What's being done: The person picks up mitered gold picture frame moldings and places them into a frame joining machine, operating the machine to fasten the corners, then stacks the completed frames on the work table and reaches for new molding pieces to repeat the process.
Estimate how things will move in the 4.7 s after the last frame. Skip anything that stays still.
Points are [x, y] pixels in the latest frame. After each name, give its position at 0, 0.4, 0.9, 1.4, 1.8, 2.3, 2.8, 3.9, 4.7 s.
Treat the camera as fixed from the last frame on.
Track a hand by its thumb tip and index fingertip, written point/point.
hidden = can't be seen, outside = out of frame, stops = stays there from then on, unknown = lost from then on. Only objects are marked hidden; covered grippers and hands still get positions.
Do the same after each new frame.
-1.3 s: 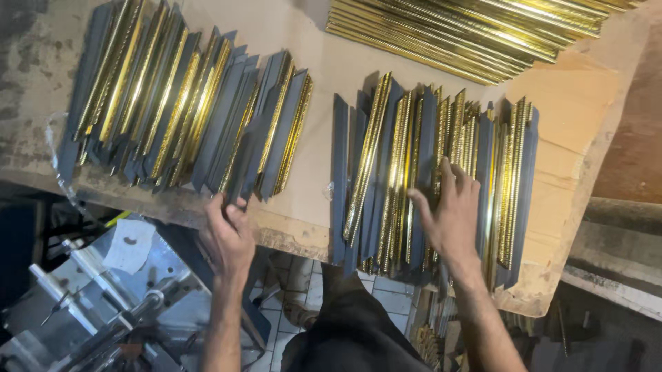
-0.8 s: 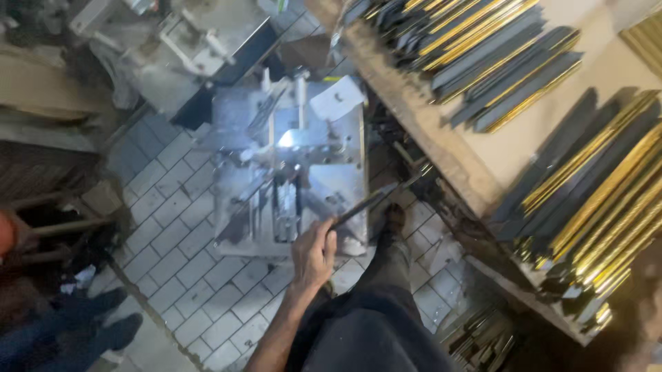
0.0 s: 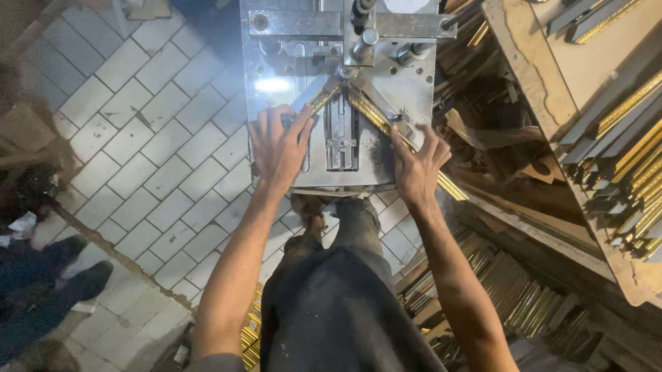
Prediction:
short gold frame molding: [300, 122] [299, 123] [299, 121] [300, 117] [293, 110] [295, 105] [335, 157] hidden hidden
long gold frame molding: [408, 145] [401, 142] [399, 141] [403, 134] [403, 132] [391, 108] [421, 159] hidden hidden
short gold frame molding: hidden hidden hidden hidden hidden hidden hidden [531, 32] [296, 106]
long gold frame molding: hidden hidden hidden hidden hidden hidden hidden outside [398, 131]
left hand: [311, 123]/[308, 107] [312, 125]/[309, 107] [313, 127]/[311, 108] [316, 114]/[311, 97] [311, 103]/[313, 85] [314, 105]/[313, 90] [309, 194]/[301, 181] [493, 54]/[493, 33] [307, 111]/[305, 94]
right hand: [390, 150]/[387, 131] [378, 132]/[378, 114] [381, 131]/[372, 109] [380, 120]/[373, 98] [373, 106]/[376, 96] [374, 103]/[376, 89] [447, 208]/[443, 188] outside [392, 146]/[381, 120]

